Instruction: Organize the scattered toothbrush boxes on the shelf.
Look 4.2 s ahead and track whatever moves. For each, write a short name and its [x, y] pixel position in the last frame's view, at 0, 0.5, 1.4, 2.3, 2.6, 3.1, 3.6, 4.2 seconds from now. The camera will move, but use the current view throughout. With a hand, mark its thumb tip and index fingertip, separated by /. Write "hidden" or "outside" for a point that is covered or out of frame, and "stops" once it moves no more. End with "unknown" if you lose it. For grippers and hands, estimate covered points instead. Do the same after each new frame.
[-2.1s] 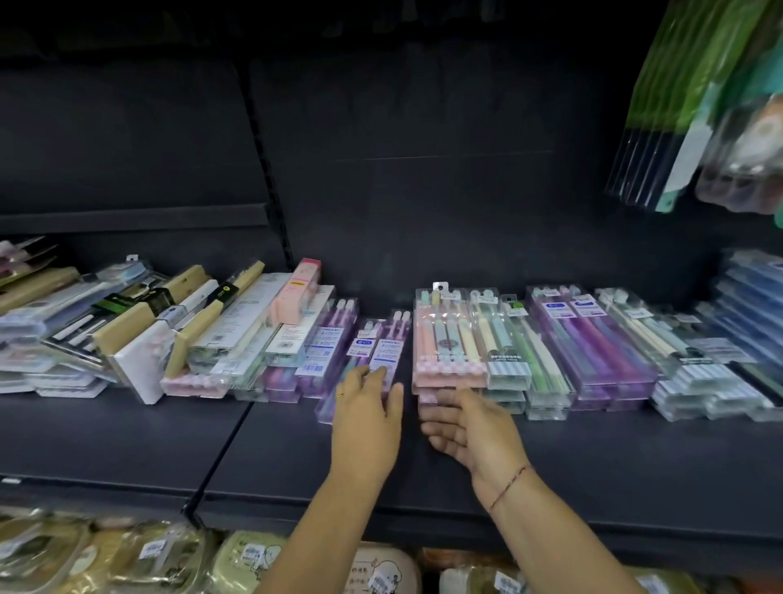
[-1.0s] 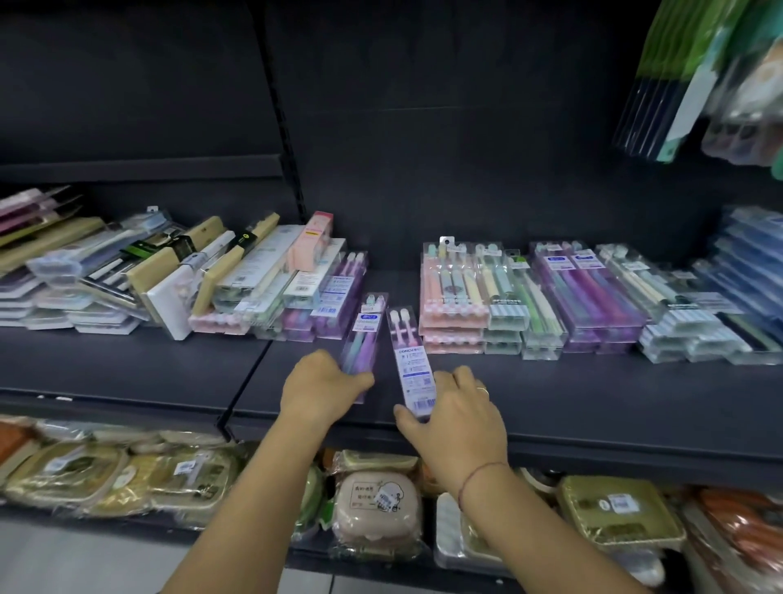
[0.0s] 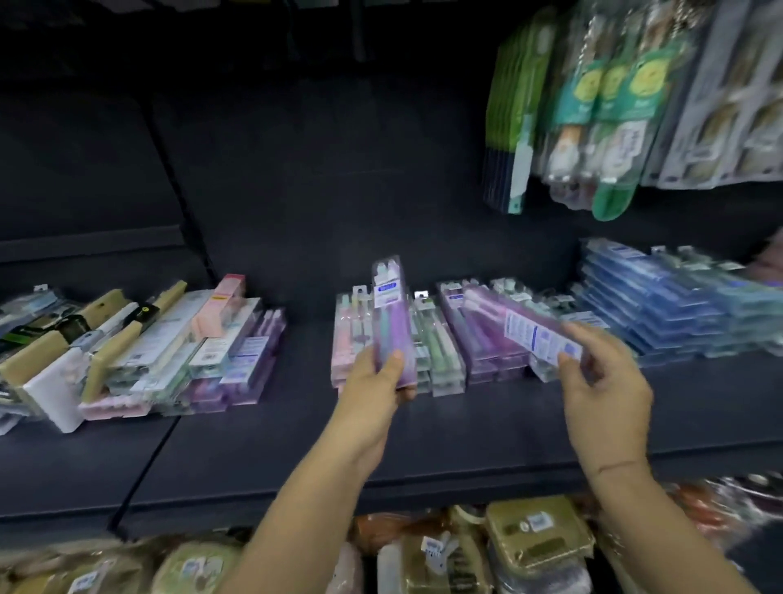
purple toothbrush box: [393, 321] [459, 313] [467, 309] stops
purple toothbrush box: [524, 327] [496, 311] stops
purple toothbrush box: [251, 352] [251, 352] [251, 352] [251, 352] [272, 369] [284, 372] [287, 369] [272, 399]
small pink carton: [219, 305] [219, 305] [219, 305] [219, 305] [219, 305] [219, 305] [219, 305] [312, 327]
teal children's toothbrush box: [223, 342] [223, 342] [223, 342] [223, 342] [235, 341] [250, 349] [247, 370] [223, 361]
left hand: [395, 351]/[391, 338] [480, 337]/[446, 321] [470, 351]/[459, 304] [228, 374]/[212, 360] [245, 383]/[233, 367] [249, 371]/[237, 365] [244, 381]/[229, 400] [204, 379]/[200, 386]
right hand: [564, 356]/[556, 323] [521, 368]/[515, 325] [508, 352]/[503, 318] [227, 411]/[237, 357] [256, 422]/[262, 385] [262, 419]/[275, 382] [271, 418]/[269, 387] [284, 365]/[299, 325]

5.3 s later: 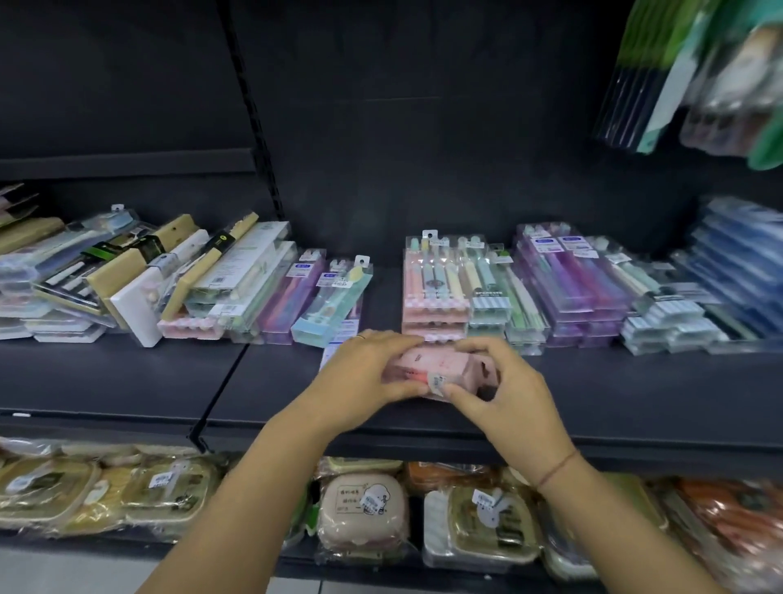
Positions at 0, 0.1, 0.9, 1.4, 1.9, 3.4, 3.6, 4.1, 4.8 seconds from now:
small pink carton: [440, 371] [473, 364] outside outside outside hidden hidden hidden outside
teal children's toothbrush box: [333, 305] [333, 305] hidden hidden hidden [340, 299] [328, 295] [419, 250] [758, 250]
left hand: [428, 387]/[425, 337] [463, 381]/[456, 358] outside outside outside [331, 338]/[307, 317] [318, 328]/[293, 299] [409, 339]/[383, 289] [612, 303]/[584, 261]
right hand: [441, 388]/[453, 353] [480, 372]/[504, 321] outside outside outside [317, 396]/[332, 333] [320, 372]/[326, 330] [392, 307]/[400, 277] outside/[777, 267]

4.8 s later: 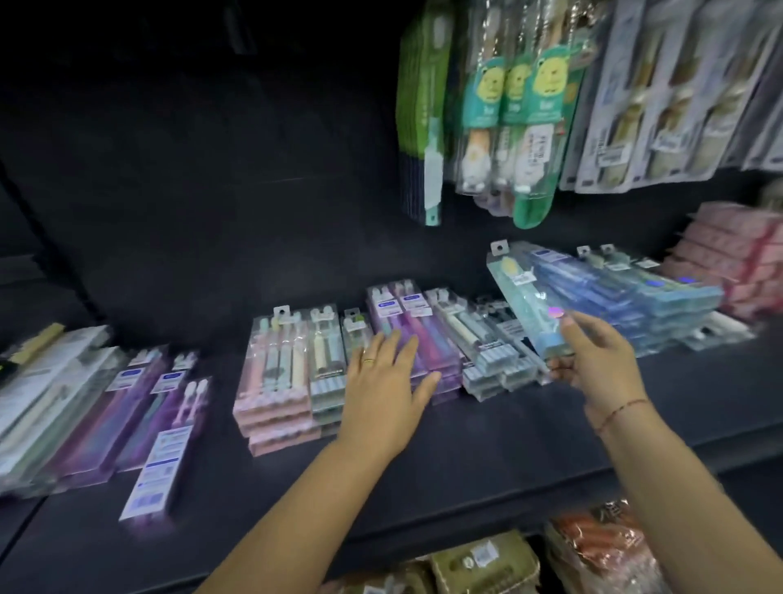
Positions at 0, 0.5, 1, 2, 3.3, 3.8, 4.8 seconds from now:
purple toothbrush box: [168, 453] [168, 453] [168, 453] [168, 453] [168, 453] [170, 424] [173, 407]
teal children's toothbrush box: [530, 303] [548, 288] [667, 266] [637, 270] stops
left hand: [437, 365]/[413, 324] [494, 335]/[462, 308] [634, 310]/[608, 261] [419, 366]/[399, 321] [139, 470]/[141, 456] [126, 475]/[119, 444] [144, 483]/[124, 441]
right hand: [563, 315]/[554, 310] [584, 314]/[583, 304] [711, 267]/[710, 271] [471, 339]/[468, 305] [162, 499]/[167, 428] [168, 479]/[166, 429] [177, 424]/[199, 411]

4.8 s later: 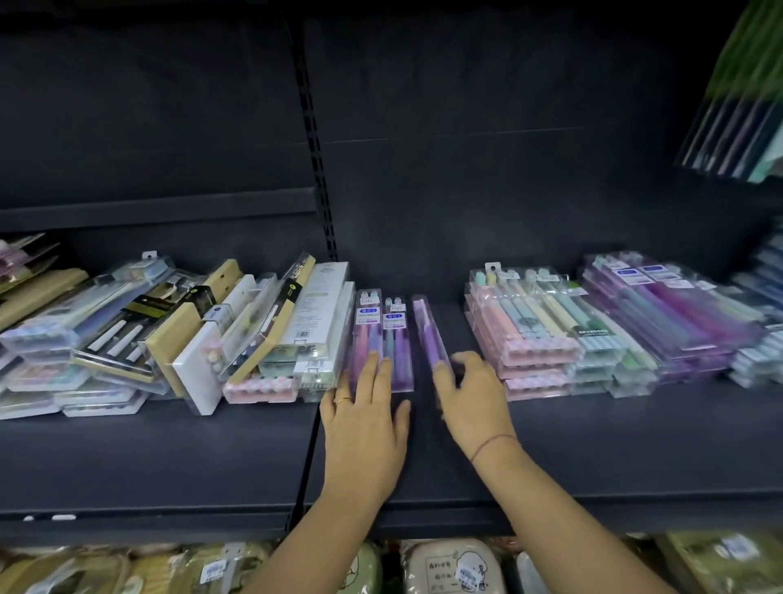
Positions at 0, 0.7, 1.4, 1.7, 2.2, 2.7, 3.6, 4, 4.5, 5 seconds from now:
purple toothbrush box: [432, 343] [459, 365] [734, 291] [712, 282] [698, 277] [705, 280] [705, 280] [705, 280] [705, 280] hidden
purple toothbrush box: [366, 333] [397, 341] [663, 268] [640, 278] [668, 283] stops
purple toothbrush box: hidden [366, 347] [366, 347] [366, 347] [366, 347] [366, 347] [414, 387] [412, 389] [389, 377] [541, 271]
purple toothbrush box: [396, 344] [396, 344] [396, 344] [396, 344] [396, 344] [396, 344] [449, 383] [449, 384] [484, 405] [731, 259]
left hand: [401, 408]/[382, 367] [393, 376]/[382, 368] [688, 299]/[663, 272] [713, 300]/[680, 278] [716, 331]/[706, 293] [477, 367]/[468, 324] [465, 444]/[442, 387] [468, 449]/[426, 405] [415, 426]/[398, 388] [560, 326]/[541, 284]
right hand: [441, 358]/[447, 351] [468, 409]/[472, 376] [756, 316]/[766, 293] [739, 306]/[733, 282] [725, 304]/[711, 279] [583, 329]/[557, 303] [452, 458]/[455, 419] [477, 442]/[472, 412] [524, 441]/[519, 399] [774, 298]/outside

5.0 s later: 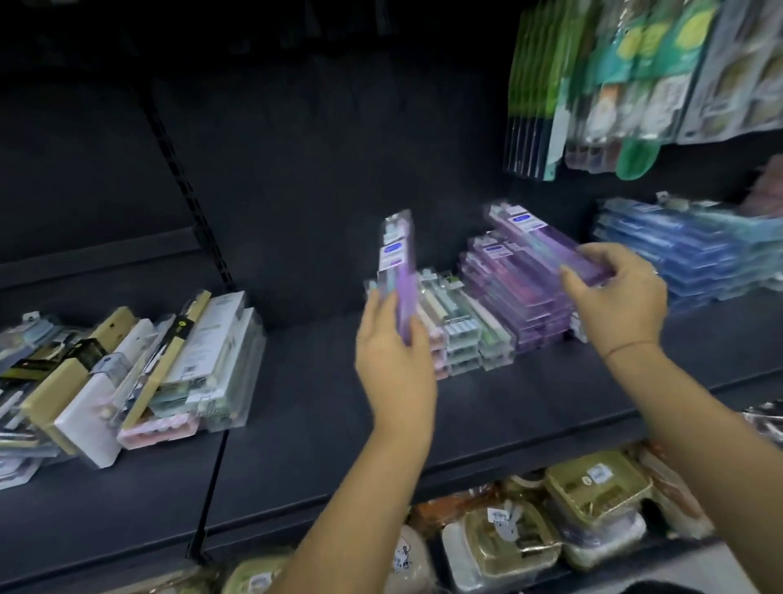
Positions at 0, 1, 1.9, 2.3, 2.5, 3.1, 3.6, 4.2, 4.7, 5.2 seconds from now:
purple toothbrush box: [396, 276] [512, 251] stops
black, white and green toothbrush pack: [208, 338] [208, 338] [208, 338] [206, 332] [223, 339] [278, 402] [288, 432] [288, 414] [286, 394] [292, 394]
green and white toothbrush box: hidden hidden hidden hidden [256, 392] [315, 396] [338, 423] [350, 406] [372, 355] [482, 305]
gold and black toothbrush multipack: [165, 358] [165, 358] [165, 358] [180, 328] [182, 324] [179, 356] stops
left hand: [407, 321]/[390, 287] [564, 258]/[513, 240] [193, 360]/[163, 346] [169, 370]/[175, 348] [151, 377]/[154, 340] [293, 405]/[290, 364] [291, 429]/[270, 390] [333, 453]/[295, 393] [303, 435]/[266, 407] [315, 433]/[266, 401]
right hand: [566, 270]/[575, 255] [559, 251]/[556, 244] [274, 354]/[283, 339] [161, 354]/[219, 360] [217, 367]/[232, 368] [293, 456]/[326, 385] [338, 494]/[331, 422] [362, 468]/[369, 424] [402, 412]/[420, 356] [482, 332]/[510, 313]

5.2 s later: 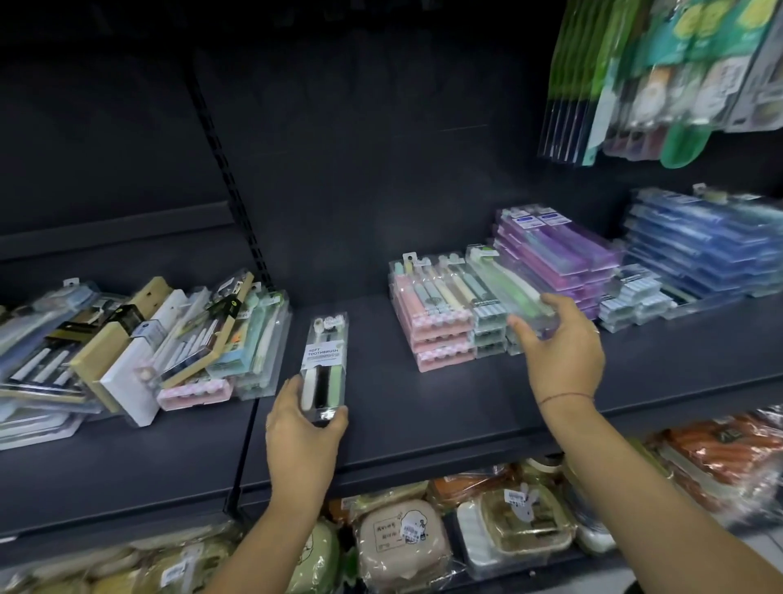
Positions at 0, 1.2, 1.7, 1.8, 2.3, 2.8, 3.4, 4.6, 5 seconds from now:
black, white and green toothbrush pack: [323, 366] [421, 295] [706, 249] [696, 255] [658, 265] [669, 259] hidden hidden hidden
gold and black toothbrush multipack: [206, 329] [206, 329] [206, 329] [206, 329] [206, 329] [206, 329] [225, 318] [319, 346] [316, 342]
left hand: [343, 405]/[296, 373] [436, 373]/[380, 328] [635, 261]/[600, 216] [623, 262]/[591, 226] [609, 265]/[587, 232] [402, 298]/[374, 271] [222, 355]/[221, 331] [248, 363]/[225, 354] [212, 354]/[192, 341]
right hand: [511, 315]/[540, 298] [437, 338]/[448, 297] [734, 254]/[718, 267] [726, 258]/[712, 274] [674, 299]/[702, 299] [501, 302]/[512, 280] [233, 319]/[260, 326] [325, 349]/[345, 332] [226, 355]/[261, 334]

